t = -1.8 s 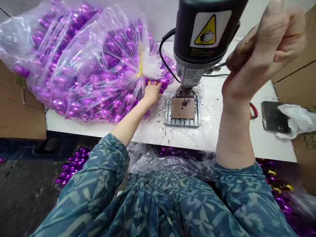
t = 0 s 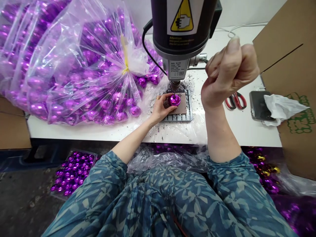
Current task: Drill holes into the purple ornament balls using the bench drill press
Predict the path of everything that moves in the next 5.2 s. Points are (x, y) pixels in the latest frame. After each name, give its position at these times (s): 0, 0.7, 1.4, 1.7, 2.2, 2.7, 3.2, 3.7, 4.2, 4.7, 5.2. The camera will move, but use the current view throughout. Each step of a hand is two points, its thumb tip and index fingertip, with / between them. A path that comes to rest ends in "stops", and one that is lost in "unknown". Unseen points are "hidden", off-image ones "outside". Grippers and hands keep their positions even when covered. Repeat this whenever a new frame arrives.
drill press feed lever: (207, 62) (207, 65) (211, 51) (211, 51) (212, 52) (211, 54) (212, 55) (209, 59) (207, 64) (206, 66) (210, 55)
purple ornament ball: (175, 100) (175, 101) (171, 152) hidden hidden hidden hidden hidden hidden hidden hidden
purple ornament ball: (155, 79) (155, 79) (155, 79) (155, 79) (154, 75) (166, 99) (175, 99) (175, 100) (175, 100) (175, 100) (176, 132)
left hand: (176, 107)/(173, 95) (176, 107)/(173, 96) (174, 162)/(171, 150) (161, 107)/(164, 108) (159, 81)/(157, 72) (168, 99)/(165, 94) (175, 106)/(171, 95) (177, 107)/(173, 95) (177, 107)/(173, 95) (178, 107)/(173, 96) (180, 136)/(177, 126)
right hand: (236, 42)/(226, 74) (228, 57)/(217, 84) outside/(229, 20) outside/(231, 26) outside/(232, 30) outside/(228, 22) outside/(227, 21) (242, 22)/(223, 63) (228, 56)/(219, 80) (218, 74)/(214, 90) outside/(236, 20)

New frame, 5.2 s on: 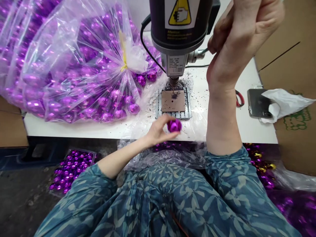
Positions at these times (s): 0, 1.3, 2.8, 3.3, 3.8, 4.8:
drill press feed lever: (208, 49) (211, 43) hidden hidden (230, 44) (214, 44)
left hand: (179, 133)/(176, 122) (153, 77)/(151, 67) (254, 174)/(245, 170) unknown
right hand: outside/(234, 12) outside/(232, 19) unknown

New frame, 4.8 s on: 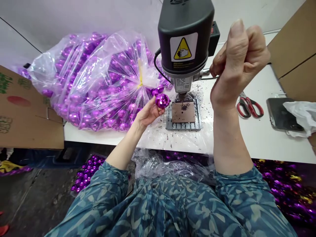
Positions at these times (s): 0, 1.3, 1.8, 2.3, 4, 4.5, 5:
drill press feed lever: (211, 71) (212, 74) (207, 75) (206, 79) (214, 62) stops
purple ornament ball: (162, 101) (183, 109) (183, 109) (183, 109) hidden hidden hidden
purple ornament ball: hidden hidden hidden hidden (151, 96) (153, 93) (160, 104)
left hand: (157, 95)/(162, 97) (184, 114)/(182, 103) (186, 114)/(182, 103) (186, 114)/(181, 104) (173, 168)/(184, 165) (155, 95)/(160, 94) (155, 97)/(163, 99)
right hand: (267, 20)/(229, 61) (241, 31)/(224, 62) (234, 46)/(222, 74) (220, 75)/(226, 93) outside/(230, 20) outside/(234, 23) outside/(232, 20)

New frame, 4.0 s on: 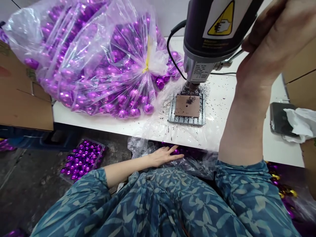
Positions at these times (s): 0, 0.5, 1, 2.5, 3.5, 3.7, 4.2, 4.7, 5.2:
drill press feed lever: (241, 52) (242, 52) (242, 52) (239, 63) (231, 69) (234, 68) (237, 59) (238, 58) (241, 56)
purple ornament ball: (160, 84) (160, 81) (170, 93) (192, 102) (192, 102) (191, 102) (181, 159) hidden hidden
left hand: (171, 160)/(181, 158) (161, 83)/(165, 83) (164, 85)/(171, 89) (192, 110)/(187, 98) (192, 110)/(188, 98) (193, 110)/(188, 98) (181, 169)/(186, 155) (176, 153)/(169, 153) (166, 90)/(168, 81)
right hand: outside outside outside (290, 21)/(250, 52) (251, 78)/(240, 94) (271, 56)/(247, 87) (282, 21)/(266, 42) outside/(275, 14) outside/(283, 26)

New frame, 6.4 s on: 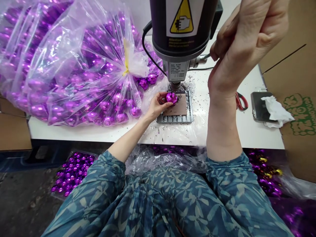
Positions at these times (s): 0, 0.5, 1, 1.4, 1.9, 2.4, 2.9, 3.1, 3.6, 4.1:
drill press feed lever: (210, 55) (210, 55) (208, 59) (206, 64) (206, 66) (210, 52) stops
purple ornament ball: (171, 98) (173, 101) (175, 101) (175, 101) (175, 101) (170, 107) hidden hidden hidden hidden
purple ornament ball: hidden hidden hidden hidden hidden hidden (145, 79) (145, 79) (146, 82) (154, 99)
left hand: (173, 103)/(168, 94) (176, 106)/(171, 97) (179, 107)/(172, 97) (178, 107)/(172, 97) (178, 107)/(172, 97) (176, 110)/(168, 103) (165, 156)/(165, 146) (165, 129)/(167, 132) (152, 89)/(153, 79) (154, 90)/(161, 95)
right hand: outside outside/(233, 2) (244, 8)/(224, 51) (233, 52)/(220, 81) (218, 75)/(215, 89) outside/(244, 10) outside/(239, 8) outside/(246, 7) outside/(243, 10) outside/(237, 9)

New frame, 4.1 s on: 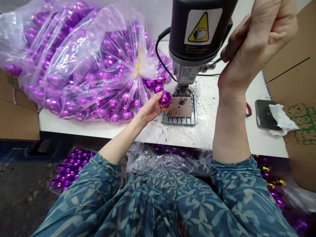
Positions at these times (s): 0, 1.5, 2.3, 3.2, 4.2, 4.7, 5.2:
drill press feed lever: (221, 59) hidden (217, 69) (220, 63) (220, 60) stops
purple ornament ball: (165, 99) (184, 103) (183, 101) (182, 103) hidden hidden hidden
purple ornament ball: (159, 90) (159, 90) (159, 90) (159, 90) (159, 90) (158, 86) (172, 103)
left hand: (163, 92)/(168, 97) (183, 110)/(179, 99) (183, 110)/(179, 99) (184, 109)/(178, 100) (170, 142)/(171, 144) (160, 92)/(163, 84) (171, 102)/(172, 98)

